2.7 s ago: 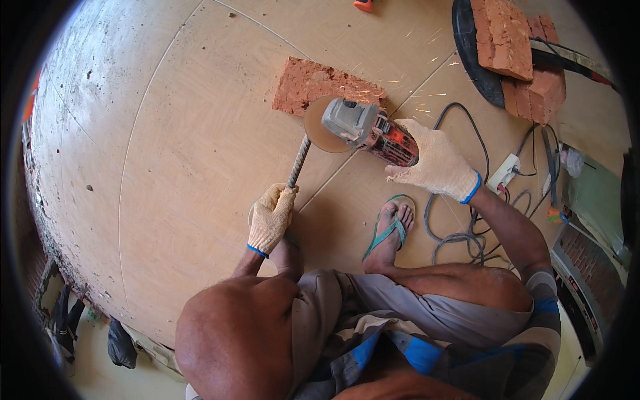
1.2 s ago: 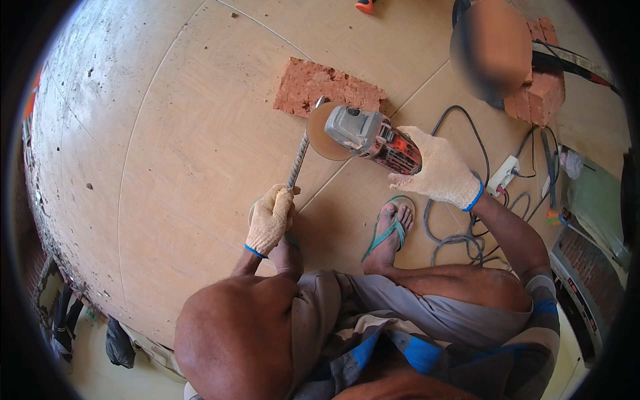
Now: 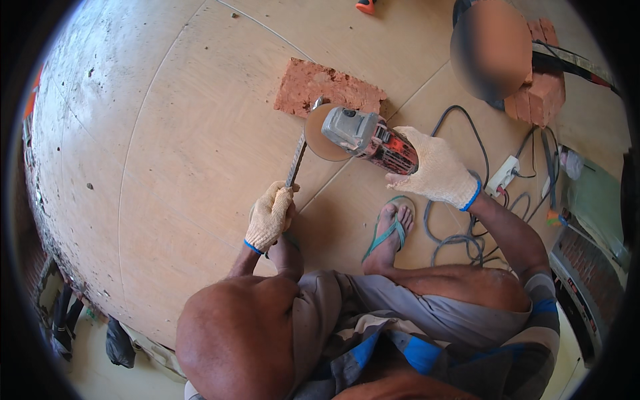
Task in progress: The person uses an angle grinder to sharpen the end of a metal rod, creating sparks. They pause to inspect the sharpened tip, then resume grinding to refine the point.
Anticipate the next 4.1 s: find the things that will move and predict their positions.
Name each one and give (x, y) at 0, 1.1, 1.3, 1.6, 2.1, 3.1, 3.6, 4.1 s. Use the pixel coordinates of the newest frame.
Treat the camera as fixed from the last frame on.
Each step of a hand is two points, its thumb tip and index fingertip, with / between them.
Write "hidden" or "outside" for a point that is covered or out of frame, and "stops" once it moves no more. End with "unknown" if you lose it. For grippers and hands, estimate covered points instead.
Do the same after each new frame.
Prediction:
red and gray angle grinder: (368, 137) (379, 132) (379, 129) (382, 127) (380, 121) (376, 128) (371, 121) (367, 131)
left hand: (285, 187)/(295, 191) (298, 183)/(295, 182) (298, 184)/(293, 182) (297, 182)/(298, 184) (294, 180)/(300, 183) (284, 173)/(296, 183) stops
right hand: (388, 181)/(395, 139) (395, 177)/(404, 134) (395, 175)/(403, 132) (397, 175)/(405, 132) (396, 170)/(404, 129) (393, 174)/(401, 130) (389, 168)/(397, 124) (386, 176)/(394, 135)

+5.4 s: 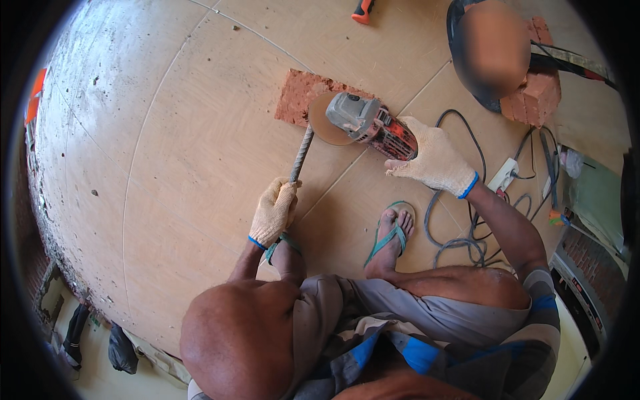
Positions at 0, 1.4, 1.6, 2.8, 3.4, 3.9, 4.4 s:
red and gray angle grinder: (370, 122) (363, 126) (358, 142) (385, 121) (380, 128) (355, 139) (360, 132)
right hand: (389, 168)/(396, 129) (382, 171)/(389, 131) (381, 183)/(385, 141) (400, 166)/(408, 128) (397, 173)/(406, 133) (378, 181)/(383, 141) (380, 175)/(386, 135)

